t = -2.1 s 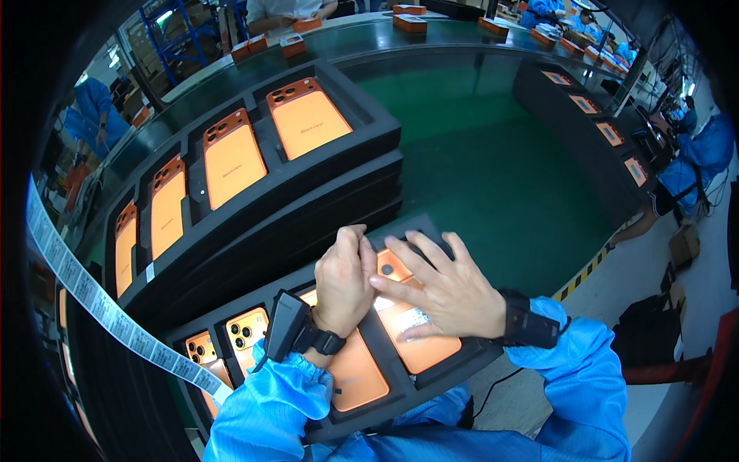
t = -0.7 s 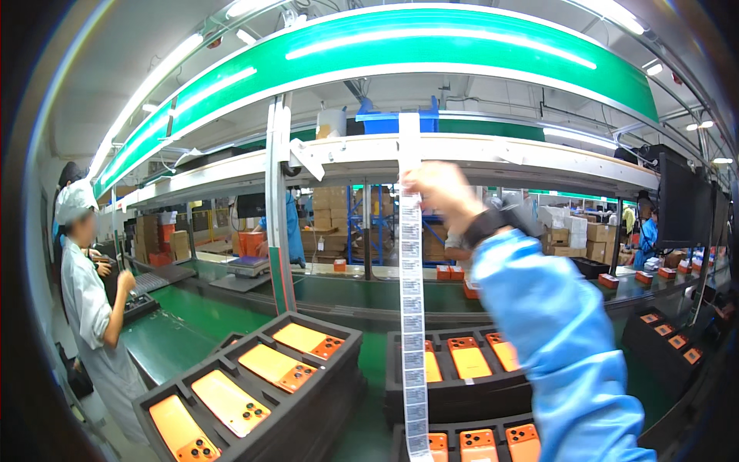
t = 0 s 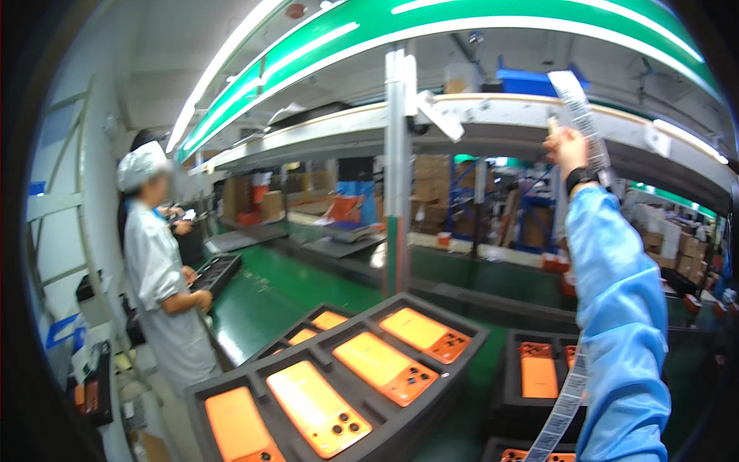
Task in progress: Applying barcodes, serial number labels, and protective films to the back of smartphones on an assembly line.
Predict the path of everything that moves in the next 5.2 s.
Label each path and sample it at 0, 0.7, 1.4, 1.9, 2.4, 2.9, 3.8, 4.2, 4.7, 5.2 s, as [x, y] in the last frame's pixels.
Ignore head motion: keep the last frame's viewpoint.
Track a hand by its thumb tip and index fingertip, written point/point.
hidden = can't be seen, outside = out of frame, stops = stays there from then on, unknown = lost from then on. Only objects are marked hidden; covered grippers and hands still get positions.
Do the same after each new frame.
long white barcode label strip: [574, 387] [574, 387] [536, 439] [425, 424] [367, 454] [536, 385] stops
metal tweezers: [554, 127] [604, 437] outside outside outside outside outside outside outside hidden
left hand: outside outside outside [417, 450]/outside [372, 427]/[375, 424] outside outside outside outside outside
right hand: [550, 126]/[551, 130] [612, 439]/[605, 435] outside outside stops

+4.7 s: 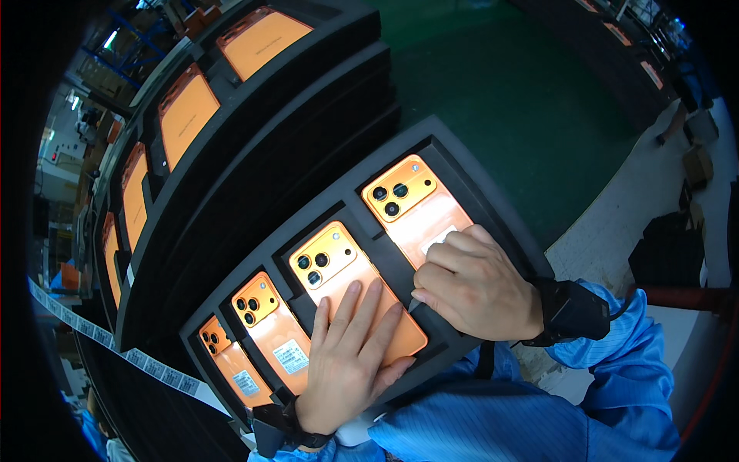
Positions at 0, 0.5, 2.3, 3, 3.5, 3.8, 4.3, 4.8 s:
metal tweezers: [415, 303] [458, 291] [447, 308] [439, 309] [448, 303] [453, 299] [462, 292] [500, 218]
orange smartphone: [356, 292] [367, 289] [369, 284] [367, 280] [366, 279] [371, 276] [370, 272] [362, 269]
left hand: [407, 360]/[392, 309] [412, 354]/[413, 306] [439, 341]/[421, 298] [433, 338]/[431, 297] [438, 341]/[436, 318] [440, 341]/[435, 320] [447, 331]/[437, 306] [414, 336]/[404, 333]
right hand: [422, 295]/[431, 288] [445, 303]/[457, 289] [453, 299]/[456, 293] [446, 301]/[453, 294] [447, 322]/[450, 317] [461, 312]/[466, 307] [472, 287]/[484, 280] [511, 225]/[491, 183]

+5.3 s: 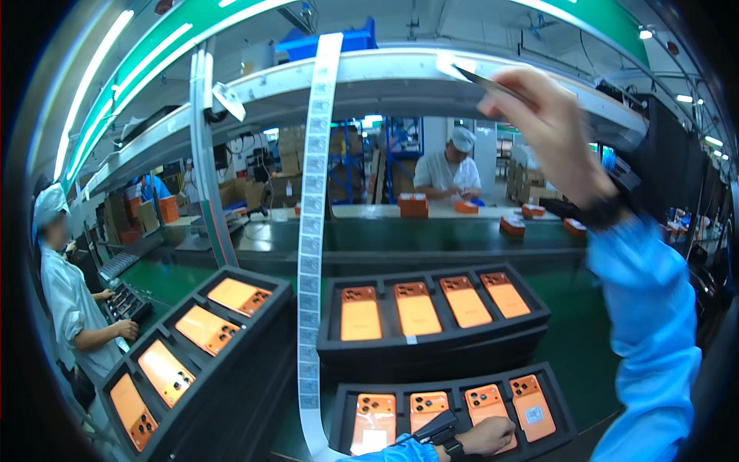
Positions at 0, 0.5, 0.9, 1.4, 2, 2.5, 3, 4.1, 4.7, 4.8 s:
long white barcode label strip: [311, 248] [311, 248] [311, 248] [311, 248] [311, 248] [306, 301] [323, 286] [357, 275] [343, 263] [343, 268]
metal tweezers: [487, 84] [398, 86] [287, 84] hidden hidden hidden hidden hidden hidden hidden
small barcode label: hidden hidden hidden hidden hidden hidden hidden [374, 401] [365, 402] [355, 403]
left hand: [507, 437]/[504, 437] [512, 427]/[510, 433] [516, 428]/[514, 433] [524, 427]/[524, 430] [529, 434]/[527, 435] [521, 432]/[518, 432] [515, 435]/[512, 434] [509, 433]/[504, 433] [504, 424]/[499, 425] [506, 424]/[501, 424]
right hand: [499, 95]/[487, 85] [394, 86]/[394, 90] [296, 90]/[294, 88] [349, 65]/[355, 64] [314, 287]/[290, 293] [317, 403]/[318, 380] [361, 416]/[350, 386] [380, 416]/[374, 406] [377, 412]/[373, 401] [368, 412]/[365, 402]

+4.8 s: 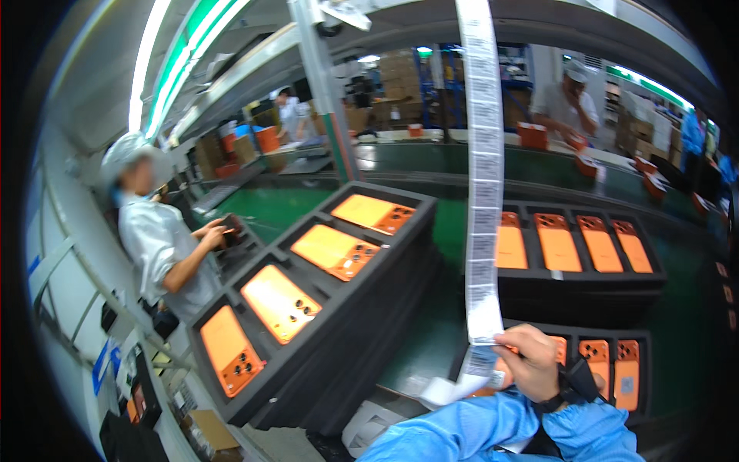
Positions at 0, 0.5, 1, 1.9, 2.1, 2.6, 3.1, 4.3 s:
long white barcode label strip: [486, 191] [473, 201] [476, 201] [475, 211] [441, 224] stops
clear protective film: hidden hidden hidden hidden hidden [586, 362] [590, 346] [589, 346]
small barcode label: [485, 340] [482, 339] [485, 334] [429, 380] [512, 394] [624, 392] [605, 378] [596, 386]
left hand: [593, 387]/[588, 386] [596, 397]/[590, 398] [596, 397]/[591, 398] [592, 402]/[588, 402] [588, 396]/[585, 396] [588, 352]/[589, 353] [595, 338]/[595, 335] [594, 337]/[595, 332]
right hand: [495, 351]/[497, 339] [489, 350]/[490, 345] [490, 347]/[493, 342] [420, 406]/[425, 403] [559, 394]/[558, 383] [625, 395]/[629, 389] [601, 388]/[599, 382] [589, 389]/[592, 388]

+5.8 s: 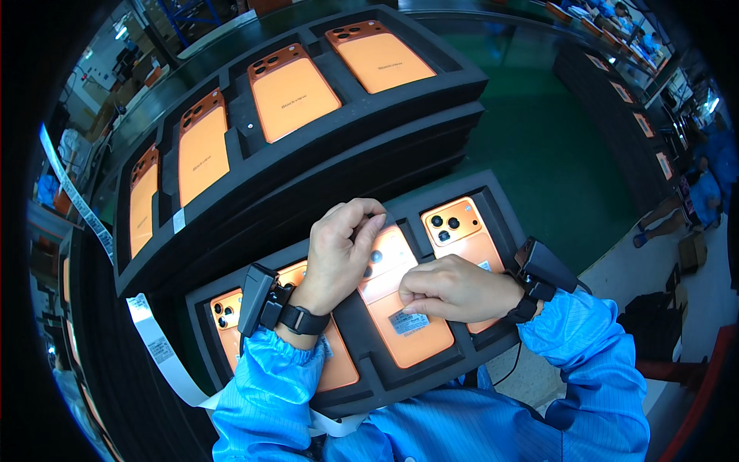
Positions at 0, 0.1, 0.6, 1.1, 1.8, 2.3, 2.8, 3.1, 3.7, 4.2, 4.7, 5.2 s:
long white barcode label strip: [99, 229] [99, 229] [99, 229] [99, 229] [99, 229] [99, 229] [99, 229] [99, 229] [115, 343] [114, 261] [127, 247] [161, 221]
clear protective film: [379, 239] [379, 238] [379, 239] [379, 239] [385, 259] [403, 276] [398, 282] [407, 288] [407, 286] [407, 286] hidden hidden
black foam tray of four orange phones: [245, 115] [245, 115] [245, 115] [245, 115] [245, 115] [245, 115] [245, 115] [245, 115] [245, 115] [249, 108] [323, 312] [362, 312]
left hand: [381, 221]/[379, 214] [381, 221]/[379, 214] [380, 221]/[380, 214] [380, 221]/[380, 214] [374, 208]/[374, 203] [393, 400]/[361, 304] [317, 420]/[278, 412] [279, 377]/[263, 373] outside [256, 410]/[237, 412] [309, 411]/[277, 399] [258, 399]/[258, 399]
right hand: [407, 311]/[418, 302] [408, 311]/[417, 301] [408, 310]/[416, 302] [407, 311]/[415, 301] [386, 307]/[368, 247] [414, 279]/[385, 220] [407, 280]/[378, 222] [426, 293]/[417, 285] [369, 220]/[340, 181] [320, 162]/[313, 124] [436, 390]/[431, 376] [440, 378]/[439, 363]

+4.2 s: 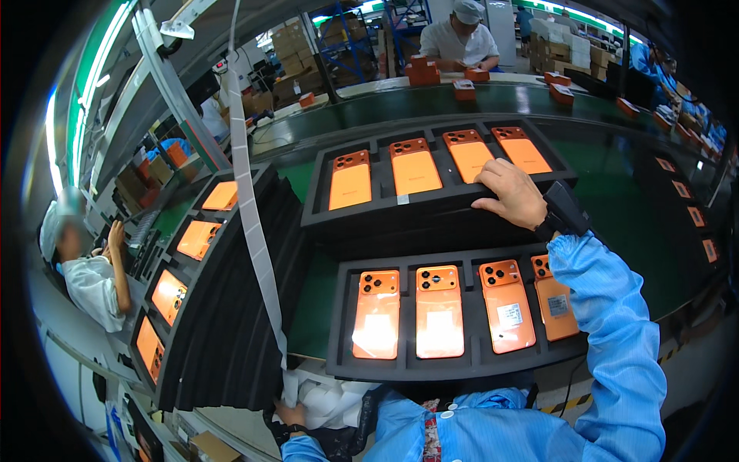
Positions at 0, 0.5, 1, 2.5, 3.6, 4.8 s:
long white barcode label strip: [251, 219] [294, 210] [308, 214] [300, 224] [282, 253] [318, 233]
black foam tray of four orange phones: [442, 162] [461, 288] [474, 309] [449, 300] stops
small barcode label: hidden hidden hidden hidden [290, 332] [366, 308]
left hand: [297, 402]/[276, 395] [362, 412]/[339, 390] [306, 394]/[304, 396] [302, 340]/[303, 329] [294, 355]/[313, 364] [342, 366]/[355, 355]
right hand: [477, 208]/[479, 184] [511, 371]/[515, 347] [511, 376]/[516, 356] [322, 332]/[316, 322] [318, 382]/[306, 374] [381, 304]/[381, 298]

